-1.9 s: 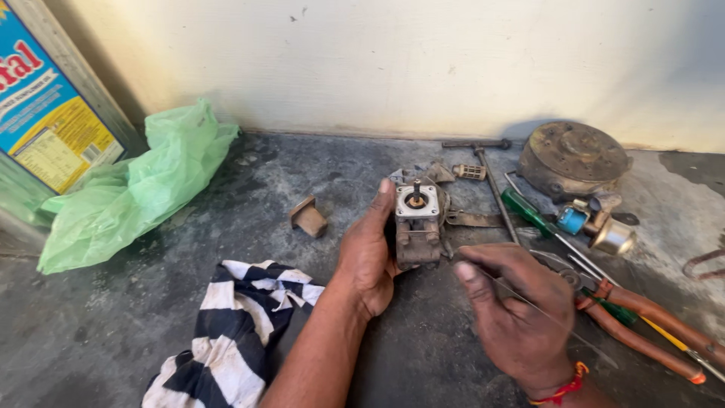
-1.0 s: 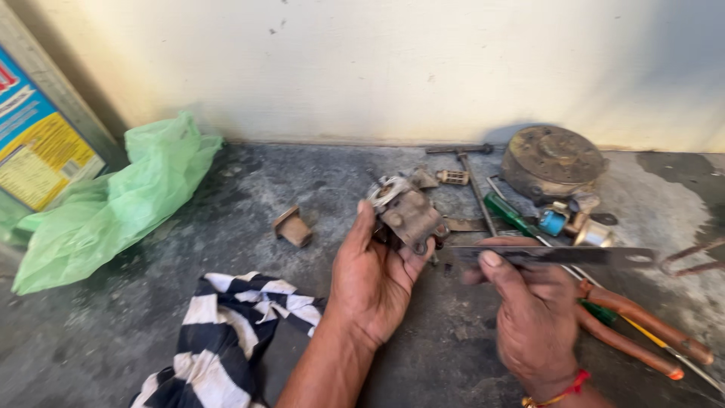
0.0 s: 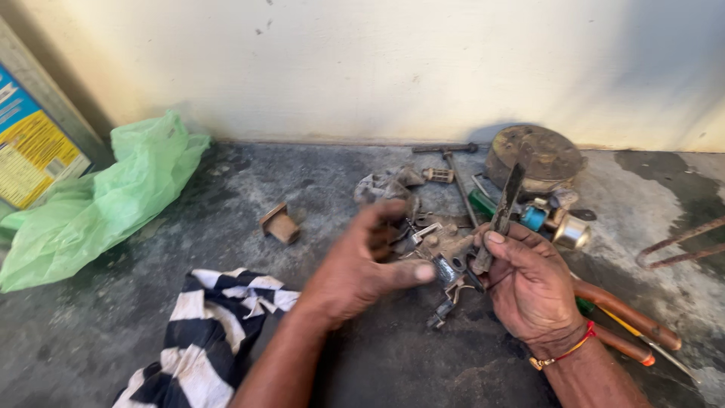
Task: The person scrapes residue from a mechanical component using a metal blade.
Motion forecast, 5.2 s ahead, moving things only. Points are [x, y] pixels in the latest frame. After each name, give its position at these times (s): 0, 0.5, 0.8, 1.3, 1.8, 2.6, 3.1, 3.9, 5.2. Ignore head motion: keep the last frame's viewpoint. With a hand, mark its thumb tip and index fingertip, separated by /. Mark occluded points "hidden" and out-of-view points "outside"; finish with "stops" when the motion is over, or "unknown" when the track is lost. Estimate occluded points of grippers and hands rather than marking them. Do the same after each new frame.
grimy metal mechanical component: [444, 258] [416, 248] [414, 250] [414, 266] [404, 257] [402, 255] stops
flat metal hacksaw blade: [500, 221] [464, 243] [473, 229] [529, 288] [494, 331] [457, 338] [482, 350] [456, 322] [452, 313]
left hand: [440, 276]/[403, 205] [423, 261]/[410, 209] [434, 288]/[409, 225] [418, 293]/[413, 209] [398, 286]/[397, 208] [422, 291]/[422, 221] stops
right hand: [496, 238]/[488, 232] [469, 269]/[452, 270] [459, 266]/[444, 268] [449, 276]/[454, 262] [422, 297]/[428, 286] [413, 301]/[409, 283] [422, 296]/[418, 288] [413, 277]/[413, 267] [416, 278]/[419, 268]

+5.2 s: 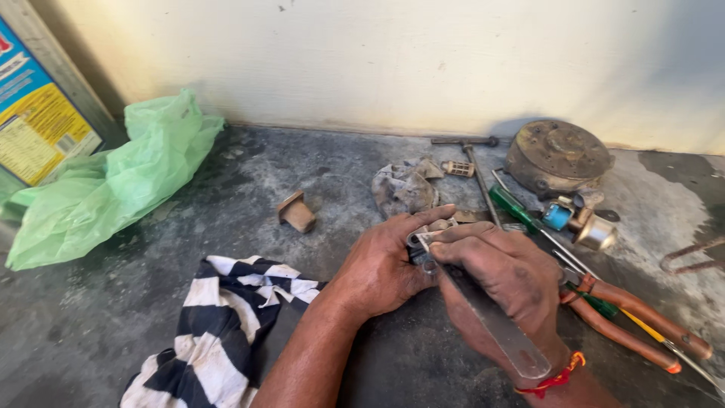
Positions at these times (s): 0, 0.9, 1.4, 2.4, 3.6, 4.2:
grimy metal mechanical component: [428, 240] [439, 250] stops
flat metal hacksaw blade: [484, 306] [521, 208] [515, 205] [524, 284] [474, 285] hidden
right hand: [446, 269]/[451, 259] [452, 236]/[463, 230] [446, 228]/[454, 212] [483, 269]/[485, 255] [498, 280]/[493, 236] [483, 297]/[470, 254]

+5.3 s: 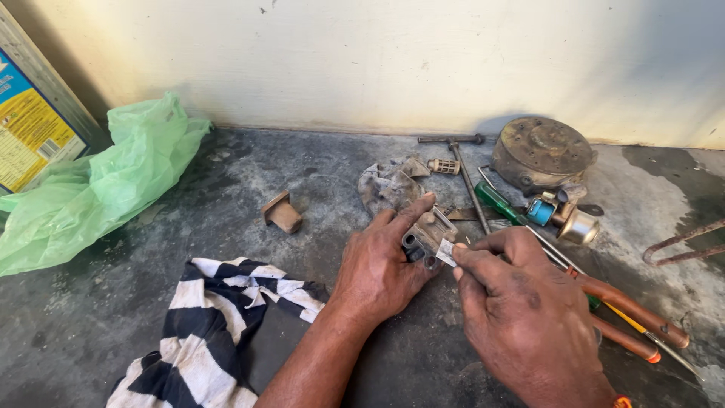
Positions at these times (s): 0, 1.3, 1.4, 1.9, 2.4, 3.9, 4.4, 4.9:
grimy metal mechanical component: [428, 237] [432, 240] [433, 234] [431, 241] [432, 237] [436, 248] stops
flat metal hacksaw blade: [462, 263] [449, 250] [456, 254] [442, 252] [440, 247] [539, 326] [521, 342] [505, 309]
left hand: [446, 267]/[429, 199] [441, 270]/[432, 197] [442, 268]/[432, 193] [439, 268]/[431, 198] [437, 266]/[430, 193] [449, 283]/[450, 211] stops
right hand: [459, 279]/[464, 255] [450, 266]/[452, 241] [451, 268]/[453, 243] [443, 273]/[442, 246] [442, 265]/[441, 239] [478, 305]/[501, 304] [462, 312]/[481, 316] [451, 287]/[467, 288]

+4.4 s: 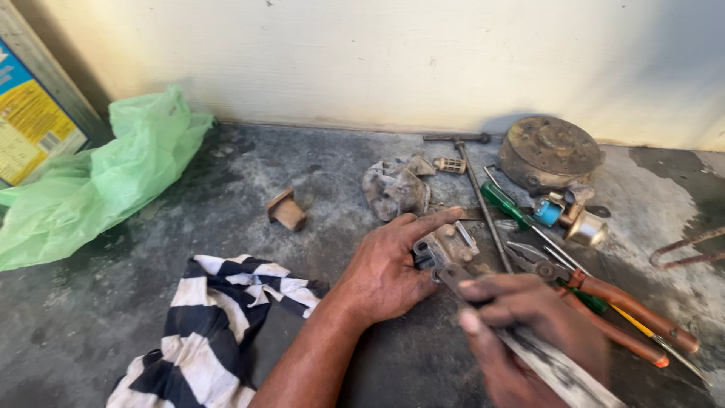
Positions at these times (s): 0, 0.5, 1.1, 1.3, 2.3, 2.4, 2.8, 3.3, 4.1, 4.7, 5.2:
flat metal hacksaw blade: [530, 346] [514, 313] [516, 305] [498, 307] [503, 301] [529, 318] [534, 315] [507, 312] [537, 322] [530, 316] [536, 309]
left hand: [456, 278]/[455, 214] [455, 279]/[457, 215] [454, 282]/[453, 217] [463, 286]/[472, 210] [457, 283]/[467, 216] [448, 283]/[468, 217] [458, 289]/[466, 219] [465, 287]/[471, 215] [455, 289]/[459, 219] [469, 280]/[464, 210] [466, 283]/[463, 215]
right hand: [470, 314]/[489, 319] [460, 289]/[476, 291] [461, 283]/[479, 282] [450, 293]/[467, 291] [459, 295]/[479, 295] [470, 287]/[493, 288] [471, 288]/[490, 287] [456, 293]/[477, 289] [480, 306]/[501, 301] [479, 302]/[498, 303] [479, 294]/[502, 291]

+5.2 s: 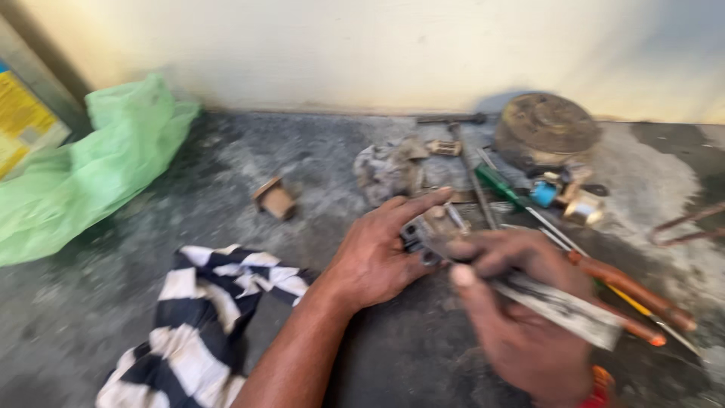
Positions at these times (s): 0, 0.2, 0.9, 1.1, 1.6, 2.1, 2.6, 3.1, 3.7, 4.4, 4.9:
grimy metal mechanical component: [435, 231] [432, 233] [432, 231] [431, 232] [429, 233] [426, 233] [425, 239] [423, 237] [423, 242] stops
flat metal hacksaw blade: [520, 288] [528, 301] [559, 273] [553, 283] [537, 303] [517, 306] [525, 278] [512, 272] [532, 281] [527, 286] [513, 293]
right hand: [461, 276]/[484, 271] [460, 282]/[481, 281] [500, 276]/[515, 262] [491, 276]/[506, 262] [472, 286]/[491, 283] [458, 288]/[481, 286] [484, 271]/[496, 264] [474, 262]/[485, 261] [481, 268]/[493, 267] [462, 266]/[475, 263] [458, 268]/[466, 265]

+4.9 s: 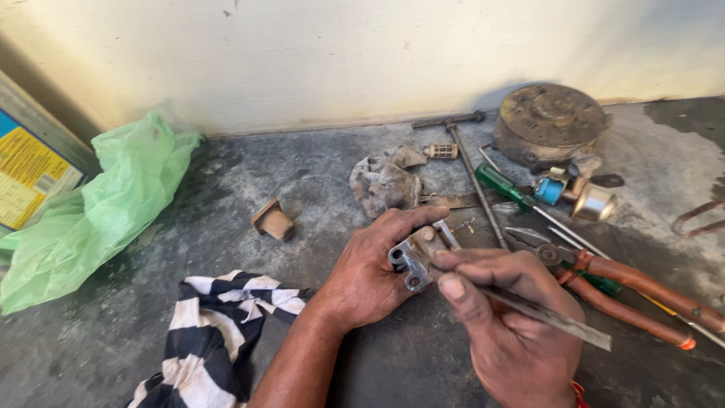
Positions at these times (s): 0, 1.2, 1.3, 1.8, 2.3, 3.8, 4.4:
flat metal hacksaw blade: [519, 304] [486, 302] [485, 314] [510, 323] [479, 299] [467, 303] [531, 251]
right hand: [459, 281]/[468, 277] [433, 265]/[429, 242] [435, 281]/[432, 258] [452, 282]/[448, 259] [437, 272]/[435, 247] [430, 276]/[425, 254] [495, 244]/[487, 233]

